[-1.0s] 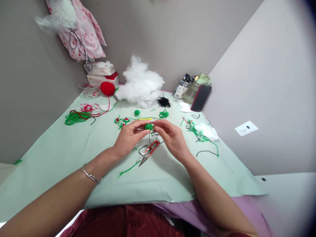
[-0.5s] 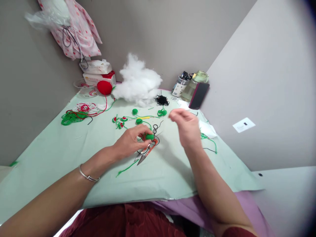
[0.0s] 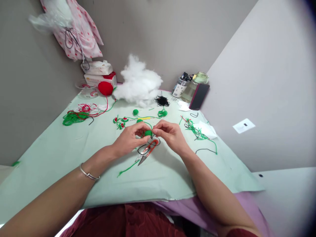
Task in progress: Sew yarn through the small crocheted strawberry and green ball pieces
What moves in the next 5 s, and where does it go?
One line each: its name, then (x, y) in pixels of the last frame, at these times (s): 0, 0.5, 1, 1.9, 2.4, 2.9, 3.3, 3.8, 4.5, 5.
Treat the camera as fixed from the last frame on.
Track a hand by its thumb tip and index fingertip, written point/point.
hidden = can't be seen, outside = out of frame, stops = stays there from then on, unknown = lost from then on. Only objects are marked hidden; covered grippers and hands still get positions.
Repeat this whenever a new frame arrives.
small green crocheted ball: (148, 133) (146, 135) (126, 119) (143, 125) (148, 129) (148, 129) (149, 130) (147, 128) (144, 124) (143, 122)
black yarn strand: (151, 142) (161, 125) (182, 121) (149, 147) (141, 150) (141, 150) (142, 150) (141, 149) (142, 148) (143, 148)
thin metal sewing needle: hidden hidden hidden (151, 142) (152, 128) (152, 129) (153, 129) (152, 128) (149, 126) (147, 126)
left hand: (150, 137)/(151, 135) (148, 139)/(148, 138) (128, 123)/(130, 120) (143, 130)/(143, 123) (145, 133)/(148, 129) (144, 133)/(149, 130) (146, 134)/(150, 130) (145, 132)/(148, 129) (145, 129)/(146, 124) (144, 128)/(147, 121)
right hand: (153, 129)/(156, 132) (172, 113)/(175, 117) (242, 102)/(243, 112) (155, 146)/(156, 152) (152, 129)/(154, 132) (153, 131)/(154, 132) (154, 131)/(154, 132) (152, 131)/(153, 132) (151, 127)/(151, 130) (146, 130)/(148, 133)

